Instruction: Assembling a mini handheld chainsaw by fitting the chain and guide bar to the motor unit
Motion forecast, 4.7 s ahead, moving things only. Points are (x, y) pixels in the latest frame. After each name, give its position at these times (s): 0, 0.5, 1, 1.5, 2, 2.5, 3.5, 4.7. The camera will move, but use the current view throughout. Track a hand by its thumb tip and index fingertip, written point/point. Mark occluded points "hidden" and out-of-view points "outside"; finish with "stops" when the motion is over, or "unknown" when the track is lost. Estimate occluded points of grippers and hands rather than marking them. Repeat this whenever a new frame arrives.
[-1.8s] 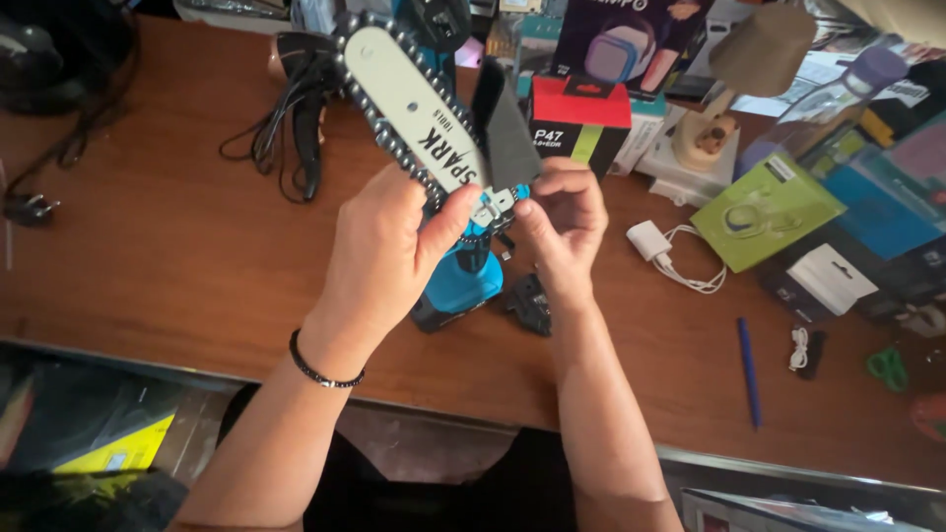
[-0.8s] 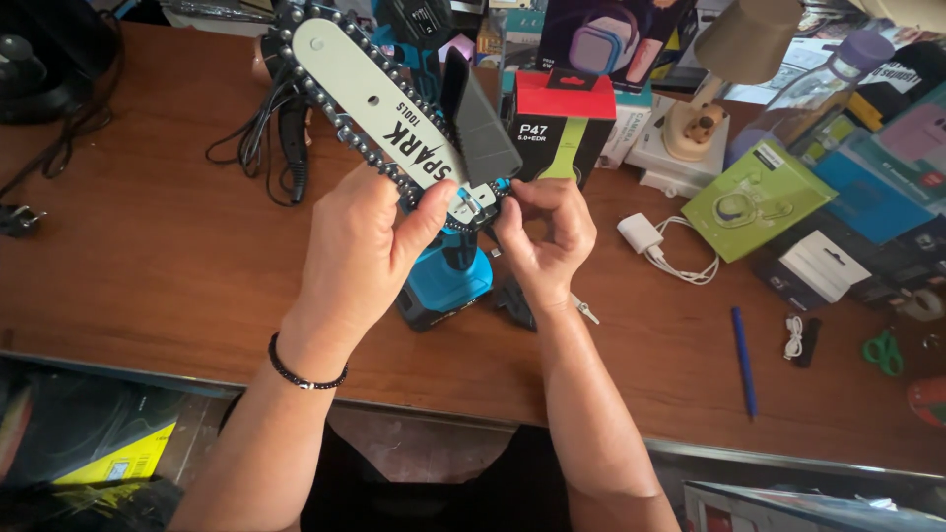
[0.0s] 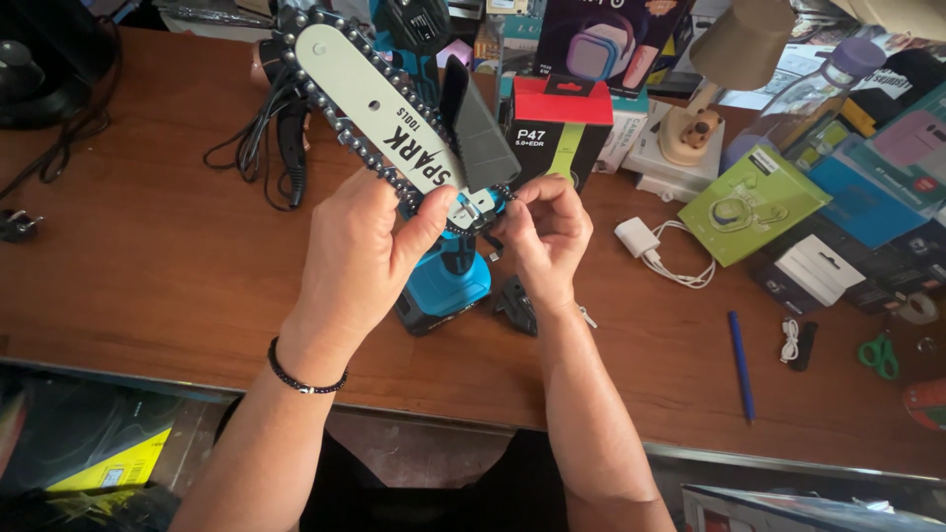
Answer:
left hand: (453, 195)/(428, 192) (458, 191)/(425, 194) (464, 201)/(425, 193) (462, 199)/(429, 191) (461, 200)/(430, 190) (463, 200)/(426, 196) (466, 196)/(425, 192) (471, 197)/(436, 189)
right hand: (515, 204)/(518, 203) (513, 201)/(518, 201) (514, 202)/(519, 203) (511, 202)/(517, 199) (506, 206)/(518, 206) (497, 220)/(512, 221) (481, 234)/(492, 235) (504, 205)/(521, 187)

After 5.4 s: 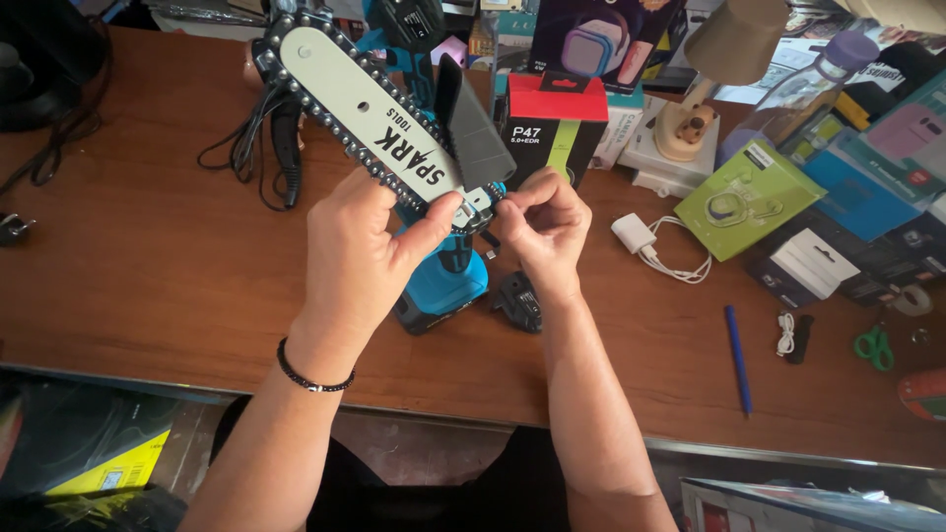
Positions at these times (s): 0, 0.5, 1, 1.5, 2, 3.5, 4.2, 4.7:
white SPARK guide bar with saw chain: (377, 121) (396, 122) stops
right hand: (499, 204)/(511, 200) (490, 210)/(506, 196) (487, 217)/(498, 218) (488, 214)/(496, 206) (494, 212)/(503, 203) (507, 196)/(511, 178) (510, 198)/(511, 178) (509, 194)/(502, 184)

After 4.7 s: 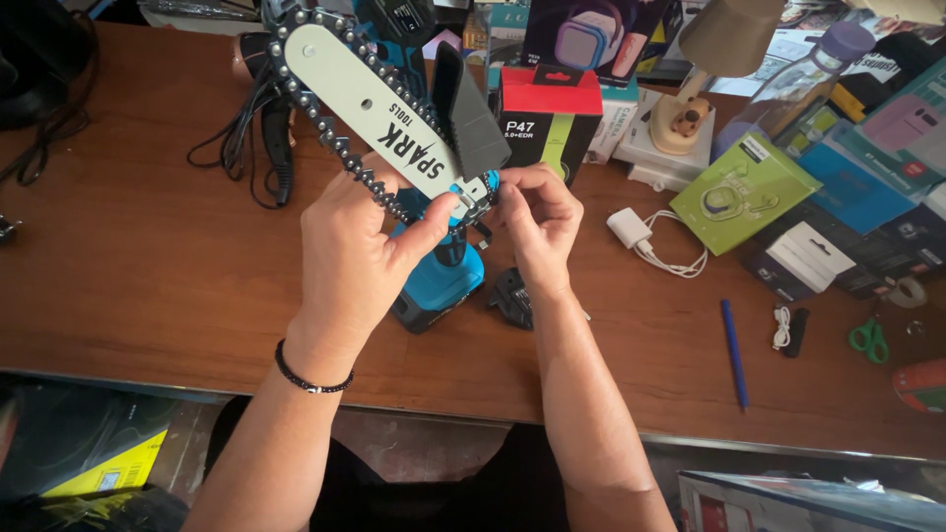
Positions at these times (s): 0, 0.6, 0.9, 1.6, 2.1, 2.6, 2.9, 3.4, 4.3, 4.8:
white SPARK guide bar with saw chain: (380, 118) (379, 118) (379, 118) (382, 117) (380, 121) (399, 136) (399, 134) (391, 159) (361, 198) (403, 251)
left hand: (459, 196)/(427, 180) (460, 196)/(425, 182) (464, 196)/(428, 181) (462, 194)/(427, 182) (462, 197)/(417, 193) (460, 202)/(418, 200) (426, 186)/(415, 185) (418, 192)/(412, 183) (404, 212)/(407, 194) (430, 274)/(432, 250)
right hand: (503, 190)/(497, 179) (500, 189)/(496, 187) (487, 202)/(492, 198) (483, 216)/(482, 213) (485, 212)/(486, 210) (494, 202)/(489, 204) (497, 201)/(490, 205) (497, 203)/(492, 195) (490, 214)/(479, 197) (509, 205)/(490, 196)

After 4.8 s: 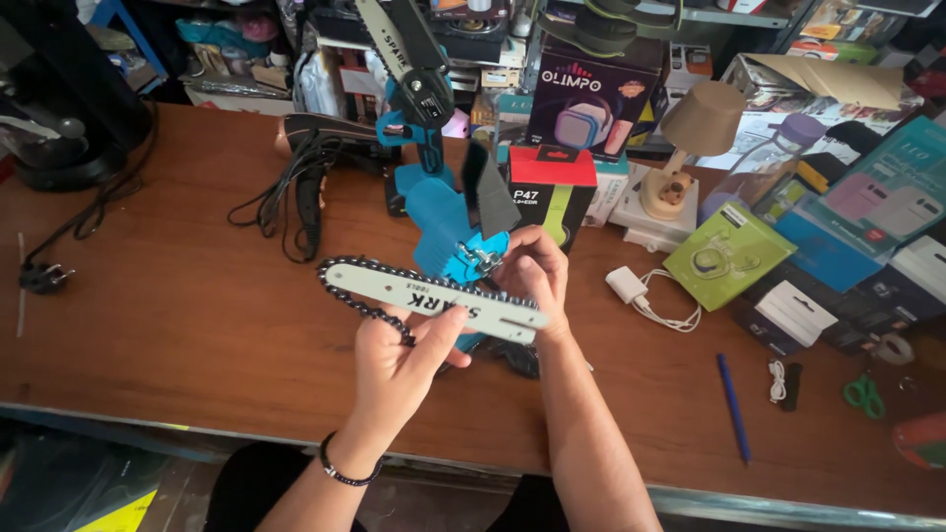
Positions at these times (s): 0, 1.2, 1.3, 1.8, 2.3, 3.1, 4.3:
white SPARK guide bar with saw chain: (429, 299) (379, 366) (377, 365) (372, 365) (383, 360) (451, 385) (498, 378)
left hand: (452, 319)/(453, 299) (392, 387)/(394, 361) (389, 388)/(392, 363) (377, 390)/(381, 366) (392, 381)/(392, 362) (461, 410)/(444, 406) (463, 422)/(469, 396)
right hand: (519, 261)/(502, 253) (471, 403)/(469, 406) (478, 400)/(477, 401) (480, 393)/(478, 392) (484, 402)/(485, 392) (498, 409)/(507, 380) (500, 411)/(507, 402)

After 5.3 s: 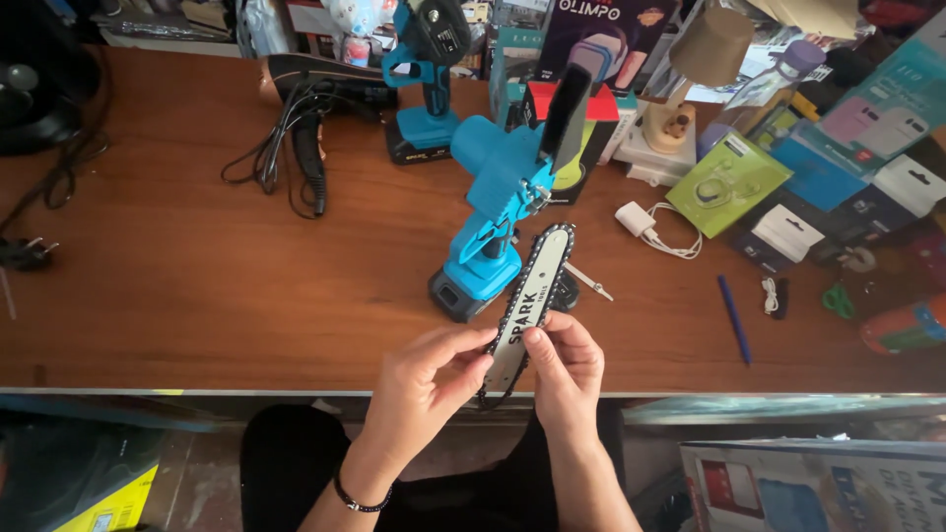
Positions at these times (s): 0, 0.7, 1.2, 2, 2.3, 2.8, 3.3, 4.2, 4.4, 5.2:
white SPARK guide bar with saw chain: (532, 303) (562, 298) (559, 298) (500, 306) (488, 294) (471, 284) (446, 277) (442, 276) (457, 279) (486, 260)
left hand: (490, 363)/(496, 335) (481, 377)/(506, 337) (501, 383)/(505, 351) (492, 375)/(492, 357) (480, 369)/(482, 351) (466, 361)/(467, 341) (454, 357)/(457, 335) (461, 353)/(463, 336) (478, 354)/(477, 339) (506, 332)/(504, 331)
right hand: (533, 333)/(531, 322) (560, 328)/(564, 317) (558, 330)/(564, 318) (526, 338)/(528, 314) (518, 341)/(520, 308) (509, 345)/(506, 317) (500, 356)/(494, 327) (494, 363)/(501, 348) (510, 358)/(517, 339) (530, 344)/(537, 325)

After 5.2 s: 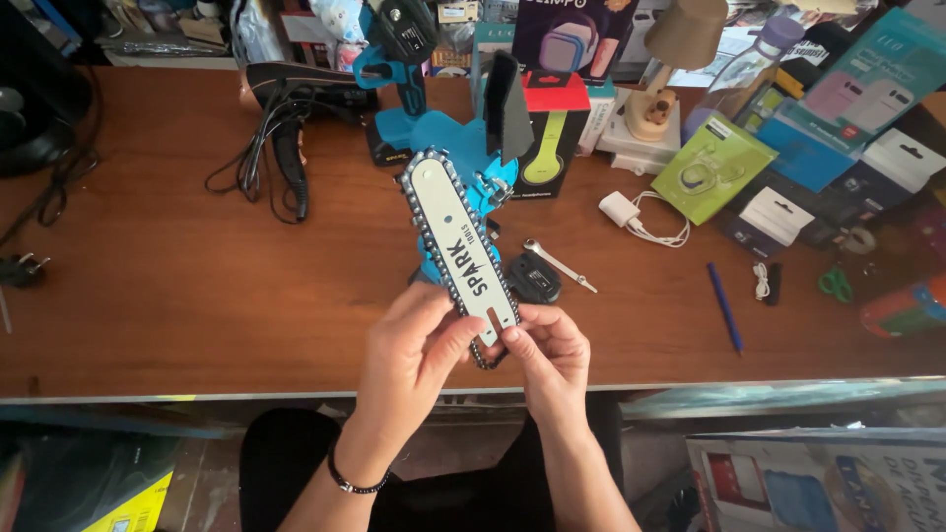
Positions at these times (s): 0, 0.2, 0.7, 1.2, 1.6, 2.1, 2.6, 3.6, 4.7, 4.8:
white SPARK guide bar with saw chain: (460, 251) (441, 229) (393, 166) (456, 126) (440, 107) (444, 109) (435, 101) (426, 97) (416, 103) (416, 104)
left hand: (476, 320)/(477, 320) (479, 292)/(470, 280) (447, 228)/(442, 216) (481, 193)/(470, 187) (468, 170)/(446, 177) (475, 169)/(457, 173) (471, 165)/(454, 169) (462, 165)/(447, 162) stops
right hand: (511, 333)/(518, 314) (502, 310)/(512, 284) (494, 161)/(542, 86) (513, 100)/(505, 87) (514, 97)/(505, 89) (513, 97)/(505, 90) stops

